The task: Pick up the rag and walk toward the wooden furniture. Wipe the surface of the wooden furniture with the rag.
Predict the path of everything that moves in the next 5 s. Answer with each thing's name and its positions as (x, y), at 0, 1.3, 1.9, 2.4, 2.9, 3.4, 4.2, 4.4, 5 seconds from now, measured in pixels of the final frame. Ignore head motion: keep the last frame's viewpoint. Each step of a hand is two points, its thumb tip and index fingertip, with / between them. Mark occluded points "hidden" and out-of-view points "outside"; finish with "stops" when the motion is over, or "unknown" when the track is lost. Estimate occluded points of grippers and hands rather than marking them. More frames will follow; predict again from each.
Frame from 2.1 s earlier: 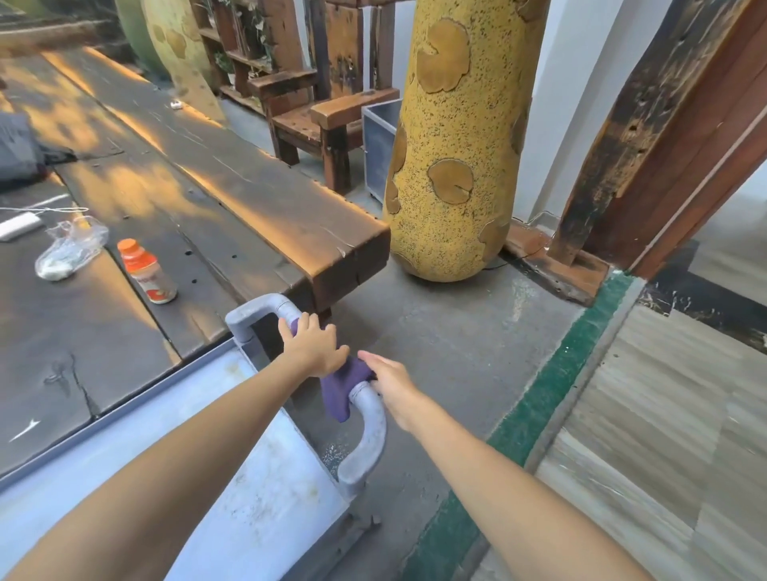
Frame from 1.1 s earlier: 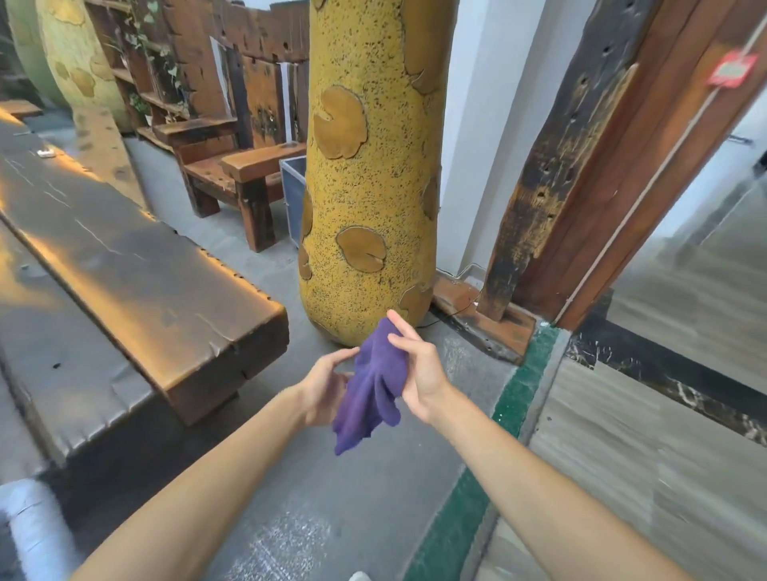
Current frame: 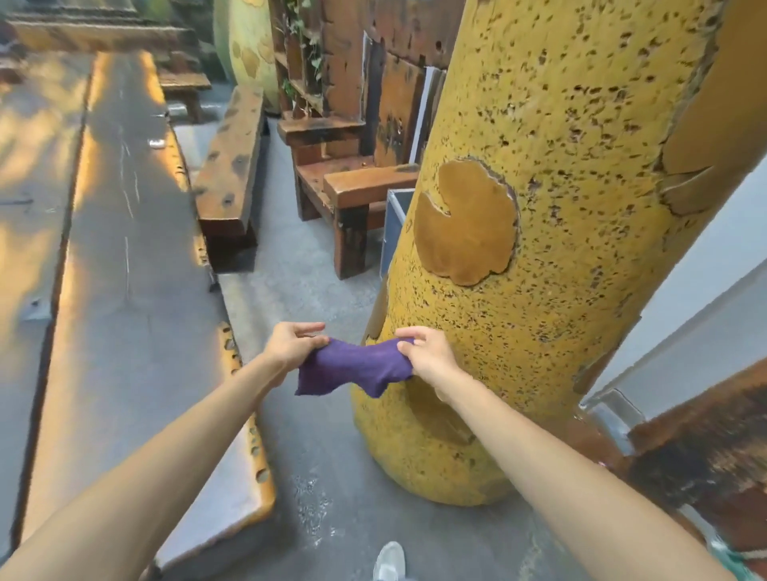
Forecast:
purple cleaning rag: (355, 365) (313, 110) (323, 46) (317, 19) (319, 22) (350, 28) (356, 23) (350, 6) (373, 3)
left hand: (327, 339)/(323, 327) (300, 102)/(298, 104) (315, 34)/(317, 37) (315, 8)/(317, 10) (318, 16)/(318, 17) (348, 28)/(348, 30) (355, 21)/(356, 18) (352, 3)/(352, 1) (367, 2)/(369, 1)
right hand: (402, 347)/(394, 335) (340, 114)/(338, 115) (346, 45)/(345, 45) (343, 18)/(341, 18) (340, 19)/(338, 19) (367, 29)/(370, 29) (359, 26)/(370, 21) (355, 9)/outside (376, 11)/outside

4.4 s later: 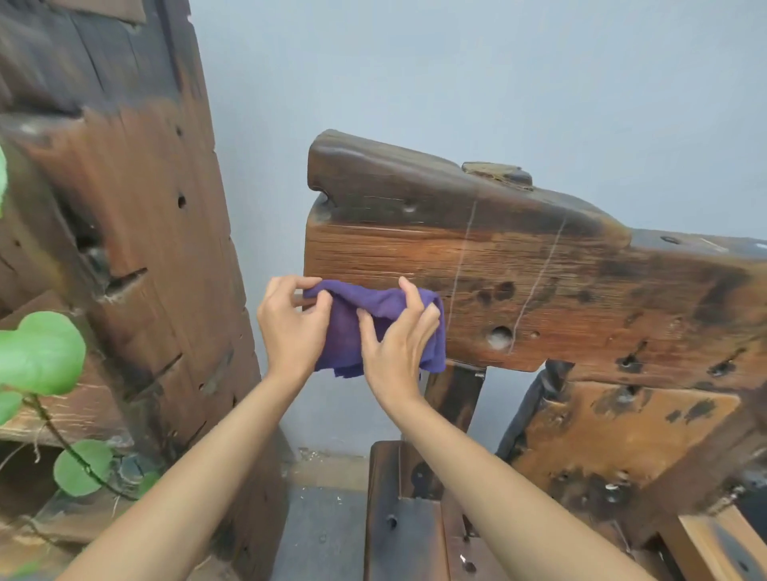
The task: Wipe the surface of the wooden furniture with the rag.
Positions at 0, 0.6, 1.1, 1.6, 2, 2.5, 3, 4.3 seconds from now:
purple cleaning rag: (374, 326) (564, 309) (590, 335) (586, 320) (527, 264) (379, 291) (379, 176) (374, 268)
left hand: (318, 296)/(319, 289) (509, 305)/(512, 299) (537, 319)/(541, 315) (425, 238)/(433, 227) (333, 155)/(334, 127) (333, 162)/(356, 185) (324, 149)/(355, 162) (321, 159)/(354, 193)
right hand: (365, 312)/(402, 281) (547, 314)/(620, 281) (604, 315)/(675, 330) (590, 280)/(630, 294) (473, 217)/(542, 205) (352, 313)/(328, 298) (309, 119)/(314, 126) (330, 284)/(330, 230)

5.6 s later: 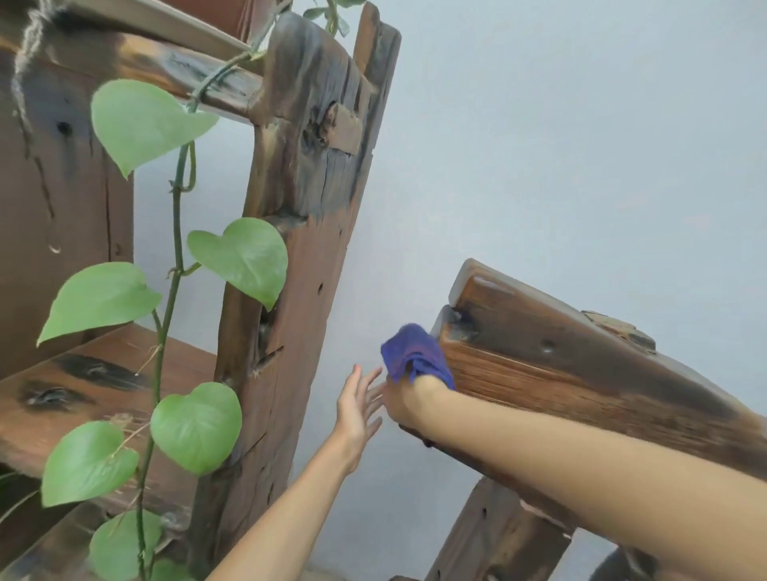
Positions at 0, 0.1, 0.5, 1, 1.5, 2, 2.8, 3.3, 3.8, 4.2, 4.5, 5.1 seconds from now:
purple cleaning rag: (457, 308) (455, 302) (550, 342) (576, 455) (575, 396) (664, 400) hidden hidden (746, 409) (730, 435) outside outside
left hand: (359, 368)/(387, 371) (366, 349)/(392, 348) (484, 263)/(488, 253) (500, 274)/(497, 275) (494, 273)/(493, 272) (494, 272)/(493, 268) (500, 270)/(504, 271) (612, 322)/(590, 311) (671, 318)/(632, 344) (672, 337)/(633, 332) (668, 344)/(638, 342) (661, 344)/(635, 348)

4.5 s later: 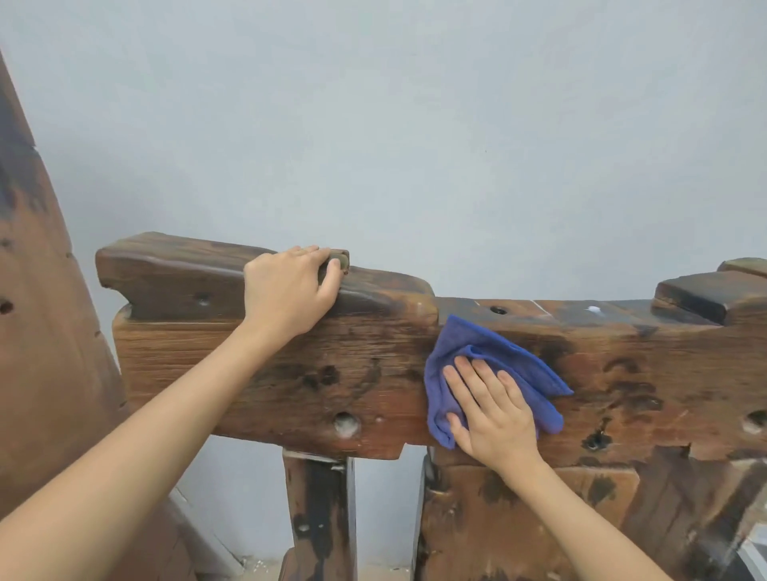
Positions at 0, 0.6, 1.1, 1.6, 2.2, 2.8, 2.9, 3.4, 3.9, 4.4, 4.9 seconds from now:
purple cleaning rag: (491, 381) (497, 372) (501, 364) (489, 389) (679, 333) (474, 314) (470, 311) (601, 310) (457, 309) (669, 340) (512, 353)
left hand: (332, 259)/(327, 265) (323, 263)/(322, 273) (320, 270)/(324, 268) (407, 259)/(374, 274) (442, 280)/(406, 283) (450, 261)/(409, 292) (446, 255)/(406, 295) (451, 258)/(405, 299) (438, 256)/(404, 292) (426, 262)/(402, 287) (436, 256)/(403, 289)

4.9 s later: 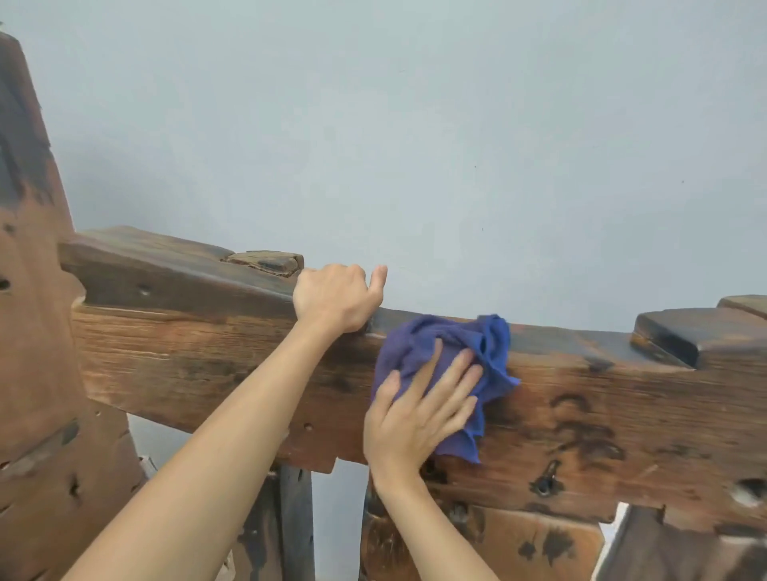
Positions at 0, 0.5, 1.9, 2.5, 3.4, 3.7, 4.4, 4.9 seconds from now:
purple cleaning rag: (443, 374) (616, 460) (541, 323) (607, 351) (684, 412) (631, 367) outside (627, 454)
left hand: (382, 266)/(352, 297) (375, 281)/(355, 288) (359, 279)/(354, 293) (402, 296)/(384, 308) (682, 339)/(645, 345) (643, 290)/(663, 346) (698, 342)/(637, 326) (740, 347)/(632, 345)
right hand: (402, 369)/(440, 339) (612, 476)/(608, 436) (540, 311)/(522, 340) (556, 341)/(563, 327) (639, 422)/(689, 385) (568, 367)/(616, 322) outside (612, 464)/(665, 422)

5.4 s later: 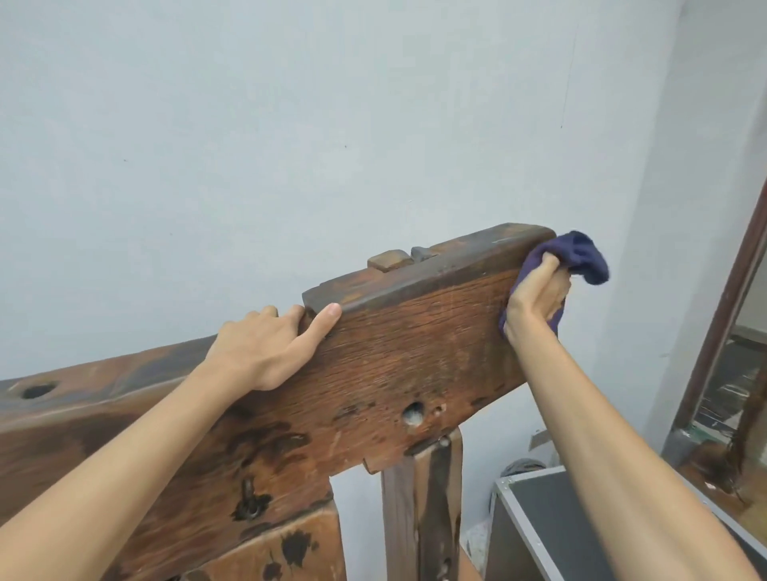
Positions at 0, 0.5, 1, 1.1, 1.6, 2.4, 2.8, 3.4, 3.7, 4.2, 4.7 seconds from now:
purple cleaning rag: (561, 270) (366, 344) (539, 193) (467, 207) (320, 275) (484, 218) (508, 236) (348, 284) (318, 313) (371, 358) (320, 348)
left hand: (330, 302)/(308, 322) (285, 267)/(304, 307) (289, 289)/(284, 269) (292, 289)/(296, 279) (227, 236)/(288, 277) (280, 260)/(301, 316) (288, 261)/(303, 318) (313, 309)/(316, 282) (309, 265)/(315, 238) (342, 294)/(344, 261) (200, 209)/(212, 213)
right hand: (549, 256)/(560, 256) (365, 380)/(381, 327) (522, 203)/(512, 226) (482, 219)/(488, 235) (255, 296)/(240, 290) (512, 228)/(512, 231) (475, 237)/(491, 224) (332, 267)/(327, 211) (311, 241)/(297, 225) (377, 263)/(360, 243) (438, 282)/(431, 270)

